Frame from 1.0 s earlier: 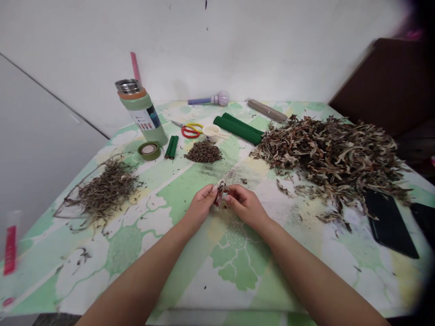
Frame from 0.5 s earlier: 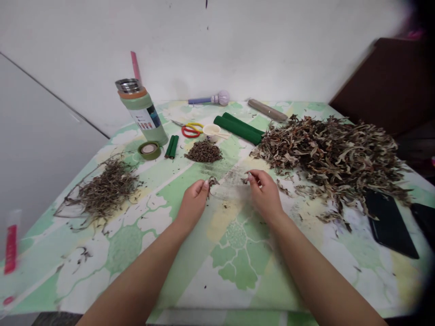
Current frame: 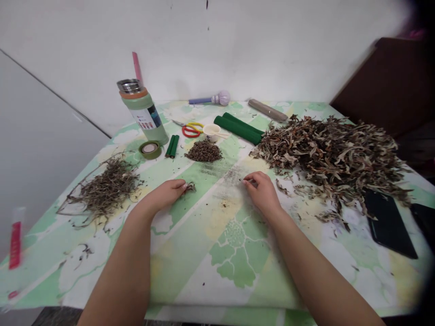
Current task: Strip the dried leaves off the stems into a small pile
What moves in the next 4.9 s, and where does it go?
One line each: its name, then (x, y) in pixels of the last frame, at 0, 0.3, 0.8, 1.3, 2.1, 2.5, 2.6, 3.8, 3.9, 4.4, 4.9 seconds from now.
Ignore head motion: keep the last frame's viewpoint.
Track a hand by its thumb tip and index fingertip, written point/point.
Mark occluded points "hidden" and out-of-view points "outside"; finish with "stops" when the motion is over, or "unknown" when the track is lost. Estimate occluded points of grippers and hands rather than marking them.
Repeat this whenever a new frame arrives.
small dried leafy stem: (245, 181) (231, 188) (222, 196) stops
left hand: (189, 187)/(185, 194) (187, 183)/(190, 186) (222, 192)/(215, 203) (222, 191)/(217, 204) (221, 189)/(217, 202) stops
right hand: (244, 181)/(243, 182) (233, 187)/(231, 188) (225, 192)/(224, 198) (226, 191)/(225, 199) (225, 192)/(225, 200) (229, 187)/(230, 199) (229, 187)/(229, 198) (225, 192)/(225, 200) (226, 191)/(227, 201) (224, 193)/(224, 196) (227, 189)/(229, 200)

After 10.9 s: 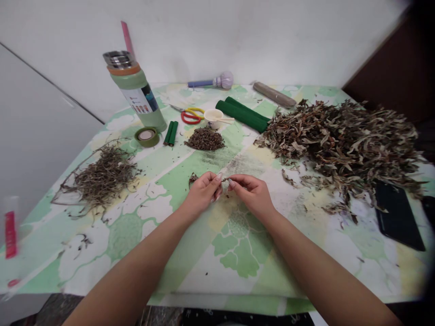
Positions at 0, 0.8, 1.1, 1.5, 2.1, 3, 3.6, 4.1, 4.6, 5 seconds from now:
small dried leafy stem: (226, 181) (225, 182) (226, 181) (226, 181) (225, 187) (224, 186) (224, 187) (226, 187) (225, 194) (225, 195)
left hand: (225, 174)/(219, 185) (225, 175)/(219, 186) (225, 175)/(219, 186) (225, 175)/(219, 186) (227, 180)/(218, 191) (227, 178)/(219, 187) (227, 178)/(219, 187) (229, 181)/(220, 191) (231, 187)/(220, 194) (231, 188)/(222, 195)
right hand: (230, 183)/(227, 181) (228, 185)/(225, 182) (230, 184)/(226, 182) (230, 183)/(226, 181) (228, 186)/(227, 189) (229, 185)/(227, 190) (228, 188)/(226, 189) (229, 185)/(229, 190) (228, 193)/(229, 202) (228, 195)/(229, 201)

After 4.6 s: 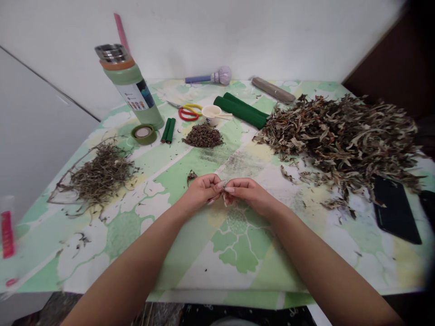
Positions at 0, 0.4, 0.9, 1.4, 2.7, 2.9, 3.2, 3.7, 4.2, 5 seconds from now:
small dried leafy stem: (224, 191) (223, 192) (224, 194) (223, 192) (226, 182) (227, 182) (225, 185) (227, 182) (226, 178) (224, 179)
left hand: (229, 184)/(218, 191) (229, 185)/(220, 192) (229, 187)/(222, 194) (228, 184)/(220, 191) (225, 178)/(220, 184) (224, 176)/(217, 183) (226, 179)/(221, 185) (227, 180)/(224, 186) (225, 175)/(221, 185) (224, 175)/(220, 184)
right hand: (226, 190)/(227, 199) (227, 192)/(227, 198) (229, 194)/(229, 200) (228, 191)/(226, 195) (230, 176)/(230, 182) (234, 173)/(232, 185) (227, 180)/(228, 188) (230, 179)/(230, 187) (232, 176)/(227, 178) (228, 181)/(221, 176)

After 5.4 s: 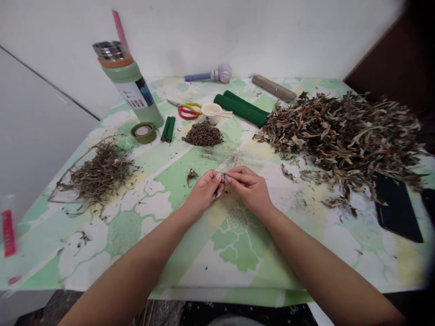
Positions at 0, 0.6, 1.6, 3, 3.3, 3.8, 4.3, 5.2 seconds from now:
small dried leafy stem: (224, 177) (226, 173) (223, 191) (225, 195) (226, 196) (225, 193) (221, 186) (227, 181)
left hand: (225, 173)/(221, 183) (223, 173)/(221, 182) (223, 185)/(217, 196) (227, 191)/(218, 200) (227, 191)/(219, 199) (225, 190)/(219, 198) (221, 180)/(215, 189) (226, 181)/(223, 189)
right hand: (228, 179)/(222, 175) (234, 173)/(229, 176) (228, 190)/(225, 198) (230, 196)/(228, 204) (230, 197)/(228, 204) (230, 193)/(228, 201) (232, 184)/(227, 191) (229, 177)/(230, 188)

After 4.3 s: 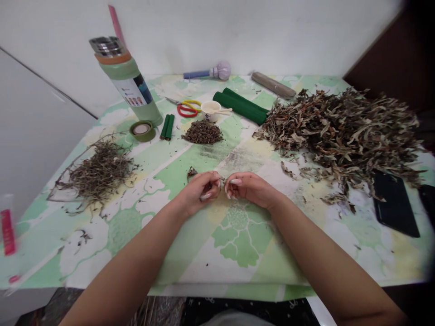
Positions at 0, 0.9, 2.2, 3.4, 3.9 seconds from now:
right hand: (232, 181)/(227, 188) (229, 174)/(230, 185) (229, 176)/(228, 179) stops

